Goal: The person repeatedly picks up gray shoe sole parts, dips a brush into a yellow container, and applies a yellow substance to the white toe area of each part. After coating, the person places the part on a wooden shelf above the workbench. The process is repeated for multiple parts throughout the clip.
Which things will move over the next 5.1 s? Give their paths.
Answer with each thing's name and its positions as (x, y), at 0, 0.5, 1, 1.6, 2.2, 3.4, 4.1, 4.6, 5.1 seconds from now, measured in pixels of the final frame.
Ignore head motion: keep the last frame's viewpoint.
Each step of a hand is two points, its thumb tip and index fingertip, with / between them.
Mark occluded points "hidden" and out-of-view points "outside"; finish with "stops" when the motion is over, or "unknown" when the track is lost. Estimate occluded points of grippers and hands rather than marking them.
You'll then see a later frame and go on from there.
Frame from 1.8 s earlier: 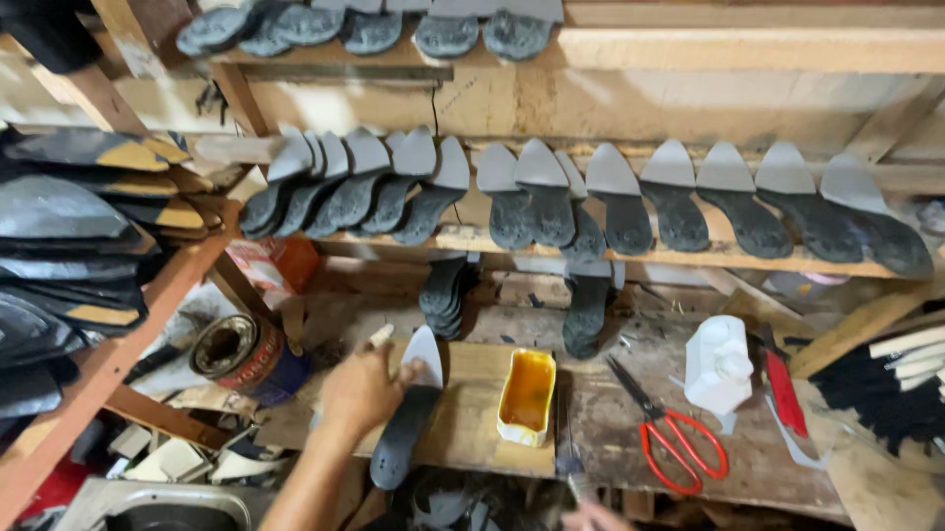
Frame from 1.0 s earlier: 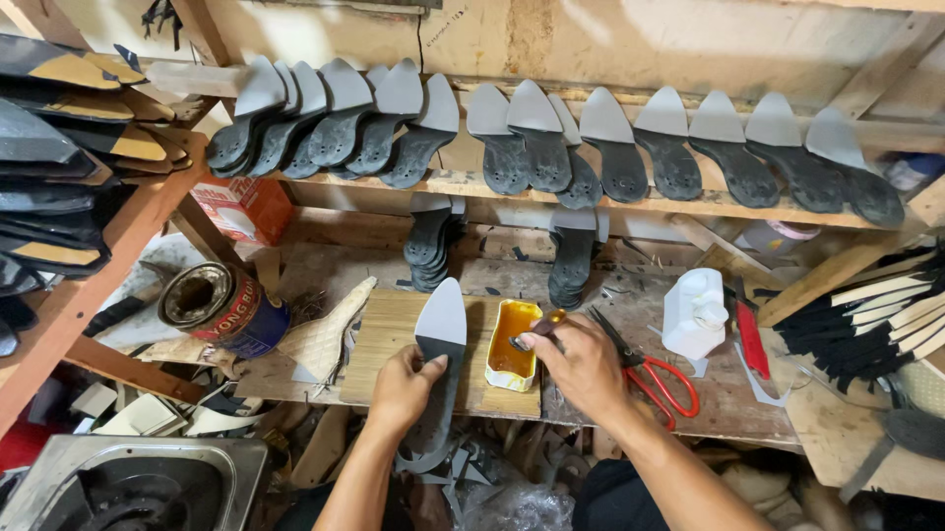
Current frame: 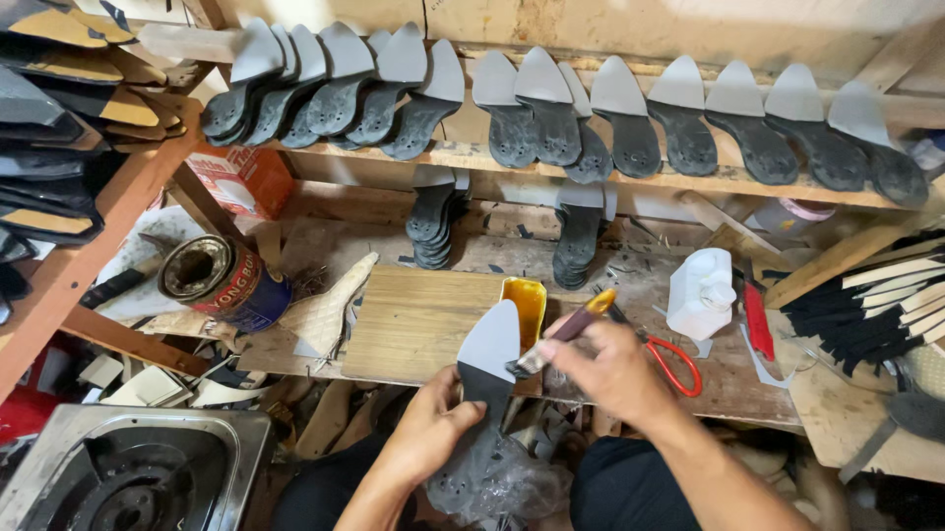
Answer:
brush with purple and yellow handle: (564, 332) (537, 388) (579, 355) (590, 373) (597, 387) (613, 402) (647, 322) outside (546, 212)
gray sole part with white toe: (480, 391) (495, 406) (513, 422) (509, 416) (506, 419) (488, 390) (521, 252) outside outside
left hand: (482, 407)/(482, 371) (496, 417)/(500, 392) (511, 434)/(511, 402) (509, 433)/(517, 397) (508, 431)/(510, 398) (492, 405)/(496, 381) (431, 315)/(429, 310) (435, 320)/(428, 345) (437, 321)/(427, 343)
right hand: (548, 351)/(547, 348) (523, 400)/(532, 387) (558, 363)/(563, 353) (566, 378)/(572, 364) (567, 397)/(575, 380) (593, 408)/(597, 388) (583, 362)/(619, 292) outside unknown

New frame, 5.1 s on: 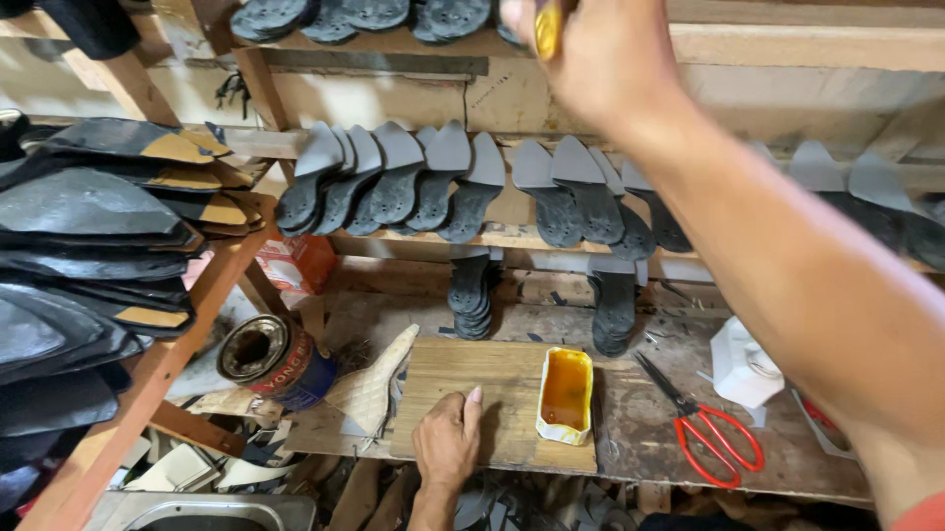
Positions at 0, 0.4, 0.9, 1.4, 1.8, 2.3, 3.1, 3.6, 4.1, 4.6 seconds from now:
brush with purple and yellow handle: (598, 287) (634, 483) (745, 489) (628, 317) (641, 351) (628, 363) (631, 354) (629, 382) (676, 369) (600, 373)
gray sole part with white toe: hidden hidden hidden hidden hidden hidden (436, 359) (443, 336) (470, 399) (485, 437)
stack of gray sole parts: (471, 294) (471, 294) (471, 294) (471, 294) (471, 294) (478, 308) (464, 372) (497, 349) (471, 377) (471, 377)
left hand: (476, 392)/(465, 415) (460, 390)/(452, 408) (442, 391)/(441, 410) (455, 391)/(446, 416) (426, 339)/(422, 360) (488, 286)/(471, 280) (438, 396)/(409, 377) (460, 395)/(409, 341) (467, 418)/(470, 415) (489, 455)/(485, 438)

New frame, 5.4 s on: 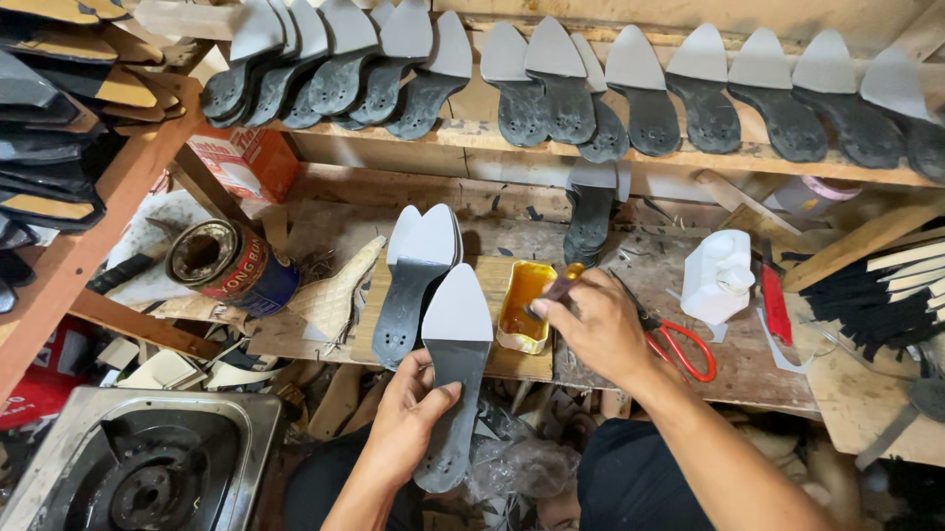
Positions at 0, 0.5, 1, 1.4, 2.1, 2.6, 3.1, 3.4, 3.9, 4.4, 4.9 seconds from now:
brush with purple and yellow handle: (555, 292) (575, 319) (533, 367) (589, 356) (585, 334) (591, 319) (585, 321) (567, 369) (568, 377) (572, 385) (572, 404)
gray sole part with white toe: (453, 369) (484, 378) (498, 382) (503, 387) (511, 396) (505, 399) (498, 393) (484, 387) (490, 392) (490, 390) (501, 347)
left hand: (455, 388)/(453, 359) (482, 400)/(481, 359) (497, 407)/(497, 366) (498, 409)/(495, 368) (509, 421)/(506, 378) (502, 424)/(503, 384) (493, 417)/(496, 378) (482, 406)/(483, 374) (490, 410)/(492, 376) (490, 407)/(491, 374) (499, 376)/(492, 337)
right hand: (541, 307)/(551, 298) (554, 343)/(556, 335) (521, 378)/(528, 364) (570, 366)/(568, 353) (552, 339)/(556, 325) (555, 332)/(559, 316) (557, 333)/(560, 317) (542, 381)/(548, 362) (552, 386)/(559, 370) (556, 392)/(560, 375) (547, 435)/(559, 381)

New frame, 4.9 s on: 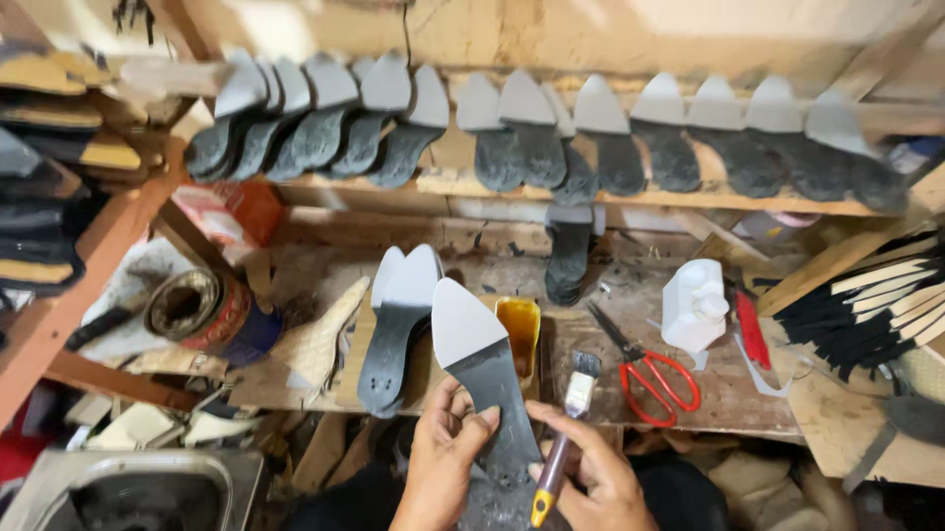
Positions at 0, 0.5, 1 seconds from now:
brush with purple and yellow handle: (563, 440) (803, 147) outside
gray sole part with white toe: (489, 383) (665, 46) outside
left hand: (489, 414)/(480, 374) (426, 351)/(401, 318) (412, 349)/(402, 319)
right hand: (539, 474)/(548, 416) (708, 192)/(787, 119) outside

